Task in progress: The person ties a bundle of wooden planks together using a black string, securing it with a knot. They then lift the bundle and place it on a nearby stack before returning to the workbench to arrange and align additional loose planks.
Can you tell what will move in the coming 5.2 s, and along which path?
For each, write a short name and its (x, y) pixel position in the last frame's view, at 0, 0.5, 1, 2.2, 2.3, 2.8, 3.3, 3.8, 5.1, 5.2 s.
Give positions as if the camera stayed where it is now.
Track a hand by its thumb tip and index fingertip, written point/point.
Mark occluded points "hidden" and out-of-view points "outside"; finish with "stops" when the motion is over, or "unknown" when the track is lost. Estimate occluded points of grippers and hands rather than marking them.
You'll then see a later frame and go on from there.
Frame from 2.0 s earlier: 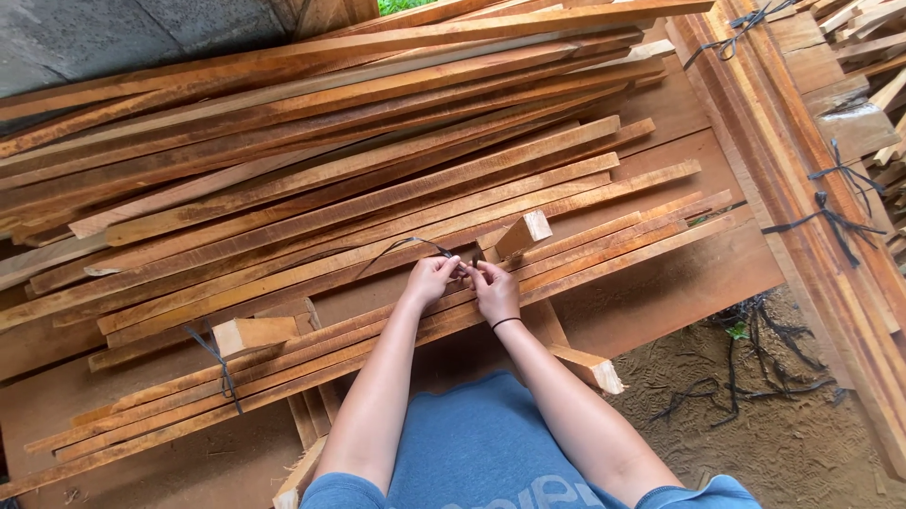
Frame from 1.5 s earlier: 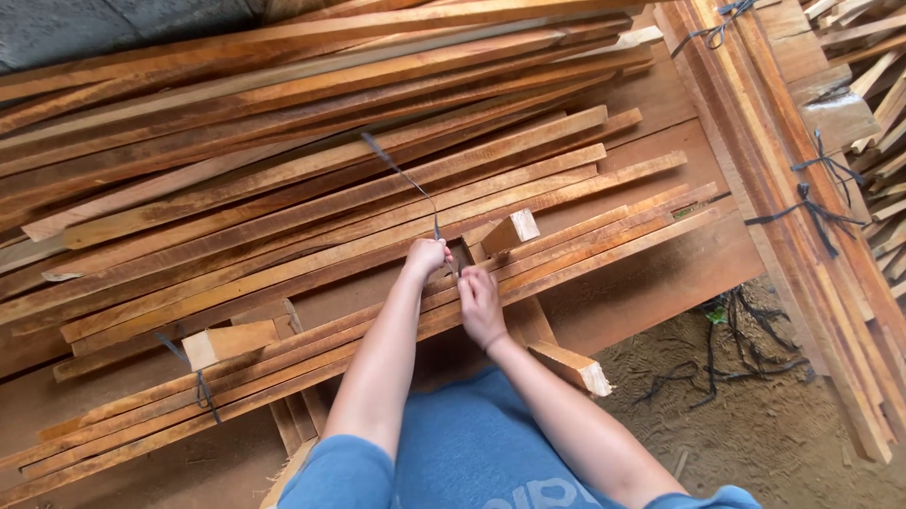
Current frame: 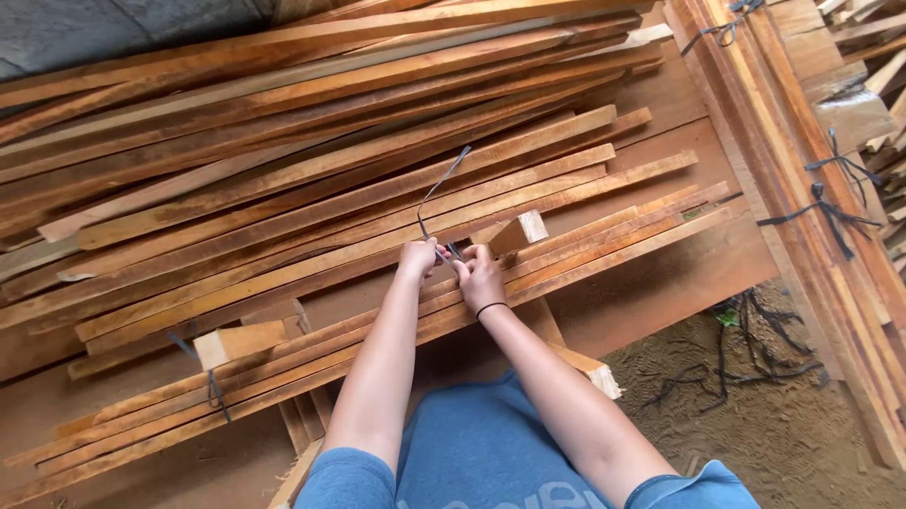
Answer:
black string: (444, 250) (452, 258) (455, 259) (451, 272) (451, 273) (450, 269) (453, 271) stops
left hand: (440, 241)/(445, 249) (440, 277)/(448, 259) (449, 281)/(443, 261) (455, 279)/(457, 277) (454, 277)/(454, 273) (449, 260)/(450, 264) (457, 254)/(459, 269) (451, 249)/(451, 257) (442, 248)/(447, 259) (442, 245)/(445, 255)
right hand: (457, 264)/(464, 256) (455, 269)/(455, 270) (456, 269)/(456, 271) (453, 291)/(463, 292) (453, 289)/(462, 290) (455, 285)/(461, 287) (462, 277)/(460, 279) (473, 301)/(478, 304) (490, 270)/(478, 274) (467, 287)/(465, 296)

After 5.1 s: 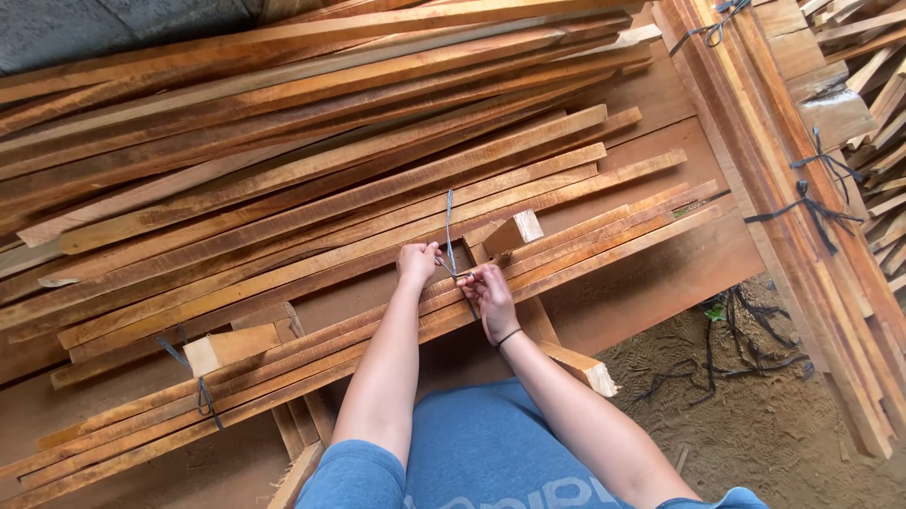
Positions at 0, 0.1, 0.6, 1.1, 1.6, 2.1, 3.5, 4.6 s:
bundle of wooden planks: (403, 320) (403, 320) (403, 320) (393, 328) (380, 338) (392, 358) (402, 376) (367, 349)
left hand: (438, 248)/(443, 258) (438, 244)/(441, 254) (391, 247)/(391, 256) (360, 306)/(357, 314) (353, 313)/(355, 324) (372, 358)/(363, 341) (304, 426)/(350, 413) (300, 396)/(332, 378)
right hand: (488, 267)/(476, 272) (465, 284)/(463, 294) (442, 271)/(449, 274) (403, 296)/(422, 287) (387, 332)/(410, 302) (408, 364)/(414, 311) (410, 373)/(410, 347) (391, 368)/(367, 311)

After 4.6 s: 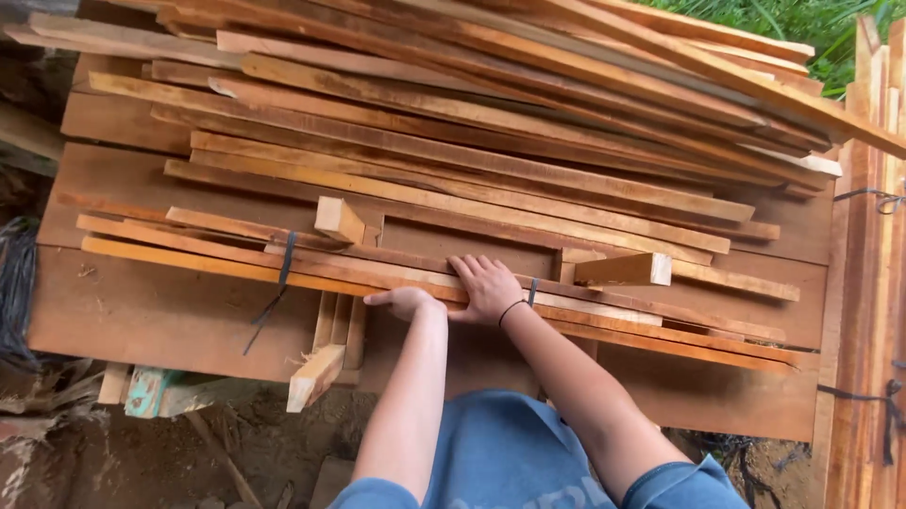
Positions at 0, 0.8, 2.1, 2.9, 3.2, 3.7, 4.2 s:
bundle of wooden planks: (439, 288) (437, 290) (442, 325) (435, 326) (432, 307) (414, 276) (424, 269)
left hand: (363, 293)/(386, 297) (362, 289)/(387, 293) (363, 316)/(378, 321) (366, 338)/(403, 328) (360, 329)/(394, 315) (343, 294)/(373, 286) (356, 285)/(381, 280)
right hand: (447, 318)/(454, 257) (439, 285)/(464, 275) (442, 337)/(462, 321) (442, 345)/(454, 306) (445, 331)/(454, 270) (448, 317)/(457, 255) (439, 309)/(450, 250)

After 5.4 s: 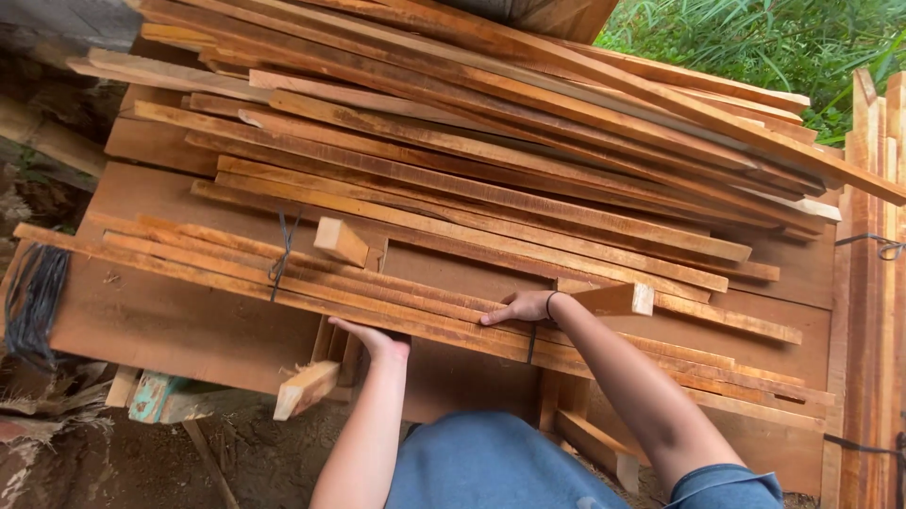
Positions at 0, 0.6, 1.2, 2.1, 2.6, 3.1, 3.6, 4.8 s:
bundle of wooden planks: (432, 312) (477, 373) (682, 452) outside outside outside outside outside
left hand: (328, 312)/(356, 303) (329, 322)/(363, 294) (491, 315)/(505, 290) (871, 368)/(819, 355) outside/(866, 317) outside/(875, 301) (875, 307)/(853, 264) (831, 307)/(833, 263)
right hand: (485, 322)/(501, 315) (546, 382)/(571, 362) (742, 492)/(723, 469) outside outside/(854, 479) outside/(898, 471) (875, 447)/(894, 441) (889, 446)/outside

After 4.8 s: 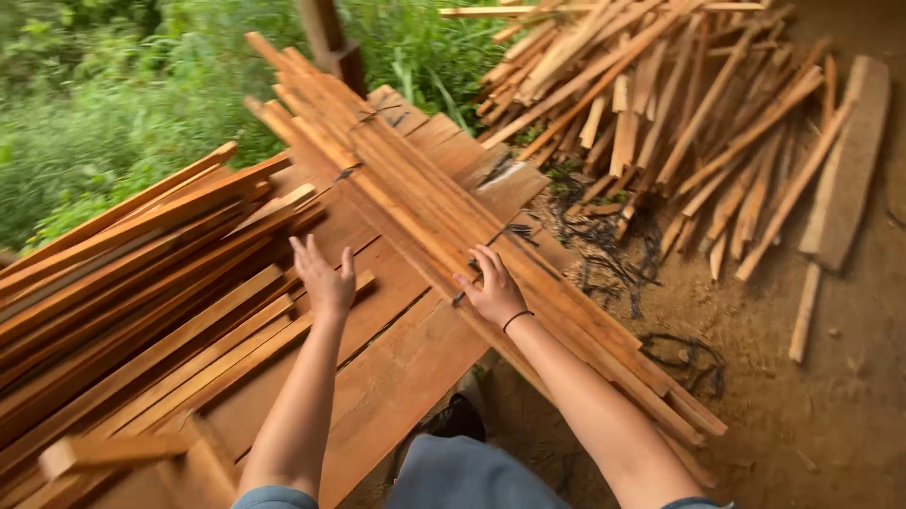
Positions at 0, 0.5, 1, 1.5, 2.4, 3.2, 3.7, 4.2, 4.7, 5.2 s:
long reddish-brown plank: hidden hidden (106, 345) (106, 345) (106, 345) (135, 356) (147, 374) (161, 397) (195, 383) (207, 382)
pale tapered plank: hidden hidden (77, 337) (77, 337) (77, 337) (79, 364) (73, 386) (76, 422) (140, 466) (140, 466)
orange wooden plank: hidden hidden (98, 338) (98, 338) (98, 338) (123, 349) (110, 384) (106, 428) (101, 463) (101, 463)
left hand: (349, 251)/(311, 236) (206, 335)/(161, 321) outside outside (3, 448)/(14, 442) (30, 383)/(28, 397) (51, 402)/(41, 404) (56, 413)/(61, 426) (126, 461)/(106, 450) (130, 453)/(115, 441)
right hand: (456, 280)/(471, 253) (303, 351)/(310, 314) (164, 410)/(176, 380) (183, 401)/(197, 379) (109, 365)/(140, 334) (101, 354)/(121, 315) (98, 372)/(117, 325) (105, 396)/(133, 356) (171, 424)/(164, 393) (197, 380)/(189, 365)

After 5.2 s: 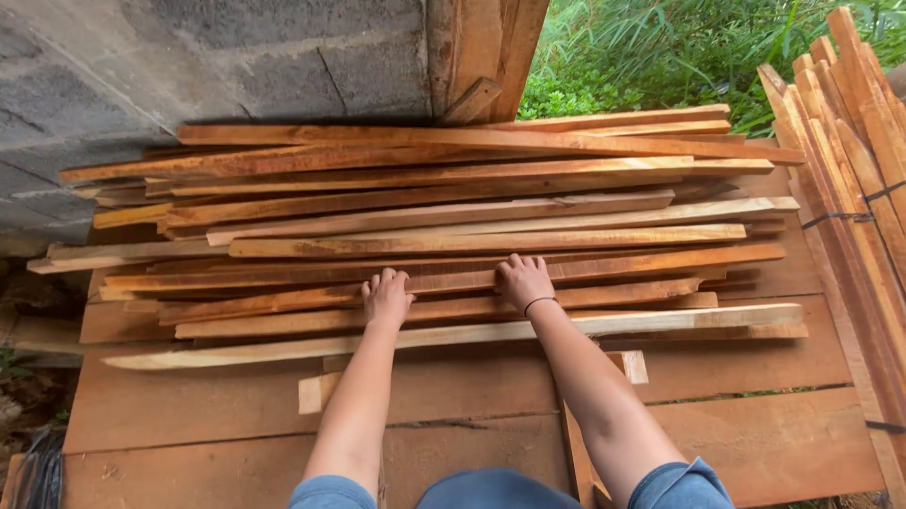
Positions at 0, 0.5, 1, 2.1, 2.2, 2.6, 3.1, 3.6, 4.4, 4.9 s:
long reddish-brown plank: (474, 280) (477, 291) (462, 373) (434, 391) (434, 391) (434, 391) (432, 397) (432, 405) (433, 425) (433, 437)
left hand: (411, 299)/(404, 280) (420, 333)/(416, 288) (395, 425)/(391, 394) (416, 405)/(415, 393) (418, 405)/(417, 392) (430, 394)/(424, 384) (432, 412)/(419, 391) (434, 419)/(416, 411) (425, 449)/(417, 437) (424, 451)/(421, 441)
right hand: (504, 288)/(504, 269) (466, 321)/(470, 290) (484, 418)/(501, 384) (484, 403)/(492, 387) (475, 402)/(491, 386) (471, 395)/(486, 385) (472, 413)/(485, 390) (480, 413)/(489, 398) (490, 443)/(500, 422) (486, 454)/(492, 428)

